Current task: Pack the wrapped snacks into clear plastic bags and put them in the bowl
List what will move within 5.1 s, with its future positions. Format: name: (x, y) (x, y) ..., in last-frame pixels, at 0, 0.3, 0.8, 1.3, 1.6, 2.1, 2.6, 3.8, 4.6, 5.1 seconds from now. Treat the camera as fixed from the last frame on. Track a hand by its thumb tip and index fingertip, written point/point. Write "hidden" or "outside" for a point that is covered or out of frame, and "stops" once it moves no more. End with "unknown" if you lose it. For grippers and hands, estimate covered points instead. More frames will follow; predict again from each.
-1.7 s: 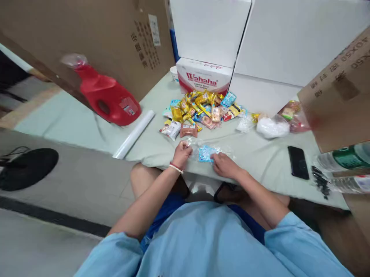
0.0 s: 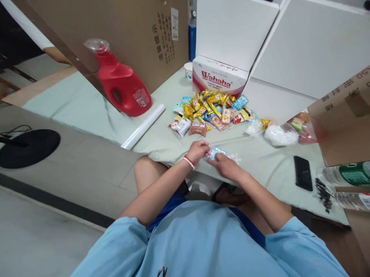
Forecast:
blue snack packet: (215, 153) (221, 157) (217, 153) (215, 153) (236, 158) hidden hidden (303, 131) stops
clear plastic wrap: (219, 154) (223, 158) (218, 154) (216, 154) (236, 158) hidden hidden hidden hidden hidden
clear plastic wrap: (254, 128) (254, 128) (254, 128) (254, 128) (254, 128) (254, 128) (254, 128) (220, 151) (217, 147) (229, 144)
left hand: (209, 148)/(210, 148) (215, 155)/(220, 157) (217, 158)/(219, 157) (216, 154)/(213, 149) (234, 163)/(233, 153) (209, 158)/(209, 155) (208, 157)/(209, 154) (218, 146)/(214, 147) (212, 138)/(214, 147) (213, 138)/(209, 140)
right hand: (216, 165)/(208, 163) (229, 161)/(226, 159) (223, 151)/(221, 152) (223, 150)/(217, 151) (231, 161)/(229, 157) unknown

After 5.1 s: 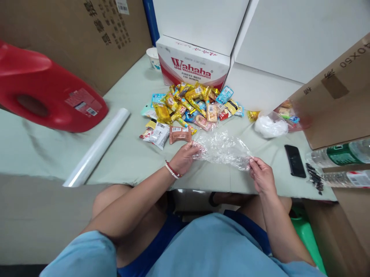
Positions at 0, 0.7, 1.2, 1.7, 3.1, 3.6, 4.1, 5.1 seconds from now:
clear plastic wrap: (223, 148) (218, 152) (209, 149) (221, 162) (228, 166) (214, 168) (213, 165) (213, 165)
orange snack packet: (212, 112) (212, 112) (212, 112) (212, 112) (212, 112) (212, 112) (222, 115) (212, 158)
left hand: (203, 146)/(198, 148) (202, 154)/(197, 150) (200, 141)/(195, 144) (196, 141)/(193, 141) (209, 157)/(214, 156) (209, 163)/(210, 149) (203, 156)/(207, 146) (199, 157)/(200, 143)
right hand: (249, 159)/(247, 159) (223, 140)/(228, 130) (221, 155)/(216, 154) (233, 205)/(224, 201) (198, 184)/(195, 185) (209, 138)/(209, 137) (217, 124)/(220, 113) (208, 137)/(207, 129)

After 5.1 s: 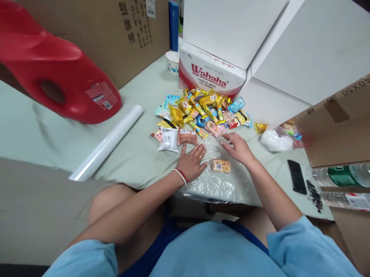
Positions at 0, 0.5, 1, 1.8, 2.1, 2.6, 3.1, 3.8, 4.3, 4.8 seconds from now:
clear plastic wrap: (221, 172) (221, 172) (221, 172) (221, 172) (221, 172) (222, 167) (221, 158) (223, 159) (224, 160) (225, 162)
pink snack packet: (214, 129) (230, 136) (221, 165) (219, 163) (223, 164) stops
left hand: (208, 163)/(210, 150) (207, 163)/(209, 150) (207, 162)/(208, 150) (204, 160)/(206, 146) (202, 162)/(209, 149) (200, 157)/(202, 146) (188, 171)/(207, 158) (204, 158)/(207, 152) (219, 166)/(223, 162) (218, 165)/(221, 161)
right hand: (219, 144)/(219, 137) (233, 134)/(229, 133) (220, 170)/(219, 157) (217, 172)/(213, 157) (222, 176)/(220, 156) (235, 190)/(228, 187) (228, 158)/(226, 160) (226, 161)/(228, 162) (238, 149)/(238, 150) (227, 147)/(227, 148)

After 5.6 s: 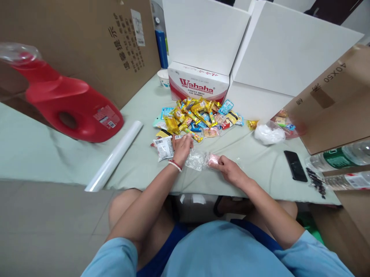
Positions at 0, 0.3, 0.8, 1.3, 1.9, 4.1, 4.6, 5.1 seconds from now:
clear plastic wrap: (207, 160) (209, 161) (218, 162) (222, 162) (212, 154) (290, 121) stops
pink snack packet: (214, 161) (214, 161) (217, 162) (218, 160) (212, 154) (290, 121) stops
clear plastic wrap: hidden hidden hidden hidden hidden hidden (267, 131) (241, 148)
left hand: (193, 136)/(197, 139) (199, 160)/(195, 159) (214, 159)/(217, 160) (215, 166)/(219, 159) (216, 166)/(221, 162) (212, 164)/(213, 159) (211, 166)/(213, 164) (215, 157)/(217, 158)
right hand: (212, 163)/(221, 168) (212, 163)/(222, 167) (217, 170)/(215, 173) (235, 164)/(238, 162) (220, 154)/(219, 155) unknown

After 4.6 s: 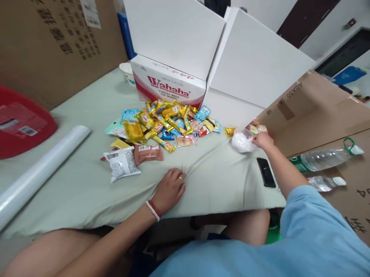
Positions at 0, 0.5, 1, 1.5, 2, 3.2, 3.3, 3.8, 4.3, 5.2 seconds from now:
clear plastic wrap: (243, 140) (215, 164) (188, 178) (195, 186) (193, 204) (188, 175) (189, 172) (188, 176) (198, 177) (197, 184)
left hand: (185, 183)/(187, 179) (187, 176)/(190, 175) (179, 178)/(175, 178) (181, 182)/(174, 180) (193, 190)/(192, 184) (167, 159)/(164, 165) (166, 159)/(164, 165) (163, 191)/(158, 192) (178, 178)/(176, 169) (170, 174)/(174, 167)
right hand: (254, 140)/(254, 139) (219, 162)/(221, 162) (212, 173)/(215, 176) (219, 179)/(219, 177) (208, 184)/(208, 181) (219, 170)/(220, 168) (224, 169)/(224, 166) (225, 182)/(222, 181) (220, 196)/(214, 198) (169, 203)/(165, 191)

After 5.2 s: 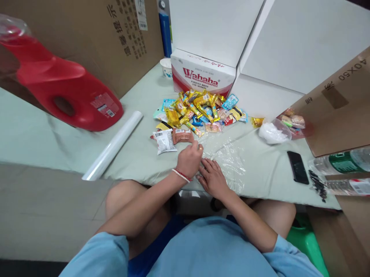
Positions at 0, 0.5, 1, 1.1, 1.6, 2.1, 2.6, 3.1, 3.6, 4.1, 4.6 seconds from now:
pink and orange snack packet: (213, 127) (213, 127) (227, 127) (231, 127) (217, 162) (219, 162) (221, 163) (221, 163) hidden hidden hidden
pale pink snack packet: hidden hidden hidden hidden (222, 114) (222, 114) (222, 114) (220, 135) (217, 161) stops
left hand: (200, 153)/(202, 148) (210, 173)/(209, 153) (212, 175)/(204, 149) (212, 175)/(205, 149) (212, 175)/(205, 149) (204, 180)/(203, 150) (201, 180)/(202, 152) unknown
right hand: (198, 178)/(195, 167) (229, 156)/(224, 157) unknown

